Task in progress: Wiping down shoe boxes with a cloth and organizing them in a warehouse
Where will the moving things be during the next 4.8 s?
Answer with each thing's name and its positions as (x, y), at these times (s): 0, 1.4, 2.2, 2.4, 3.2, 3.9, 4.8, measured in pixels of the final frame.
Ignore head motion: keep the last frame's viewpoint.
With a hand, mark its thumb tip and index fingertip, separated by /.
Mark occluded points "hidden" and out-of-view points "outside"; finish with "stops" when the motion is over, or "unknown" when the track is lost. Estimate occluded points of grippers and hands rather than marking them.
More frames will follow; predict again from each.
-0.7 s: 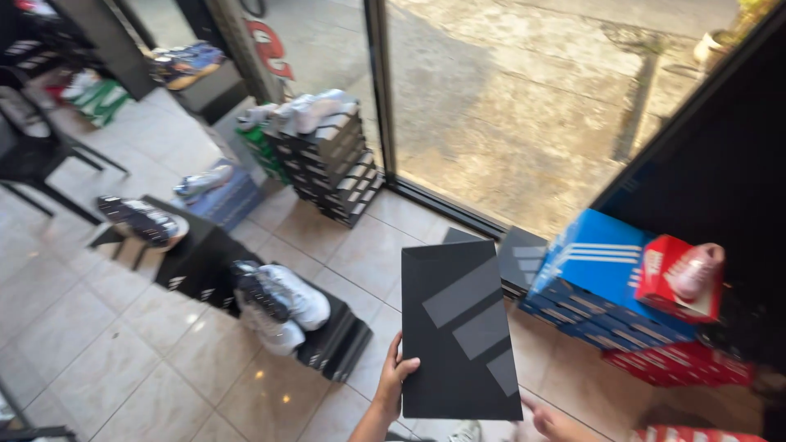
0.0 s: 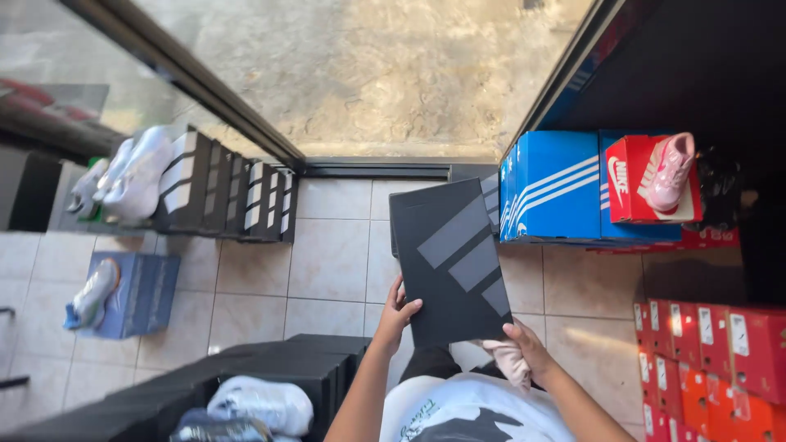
black Adidas shoe box: (452, 263) (492, 200) (492, 199) (490, 202) (490, 202) hidden hidden
black Adidas shoe box: (411, 211) (411, 211) (411, 211) (411, 211) (414, 221) (482, 184) (488, 180)
pale pink cloth: (510, 362) (492, 262) (488, 260) (475, 276) (432, 256) (495, 246) (500, 245)
left hand: (420, 307)/(404, 278) (465, 211)/(454, 206) (466, 211)/(455, 205) (452, 216)/(448, 215) (395, 243)/(393, 242) (459, 216)/(450, 212) (452, 228)/(452, 228)
right hand: (506, 331)/(491, 328) (504, 243)/(493, 250) (495, 240)/(492, 248) (465, 260)/(470, 265) (429, 249)/(433, 246) (491, 236)/(510, 218) (499, 244)/(501, 220)

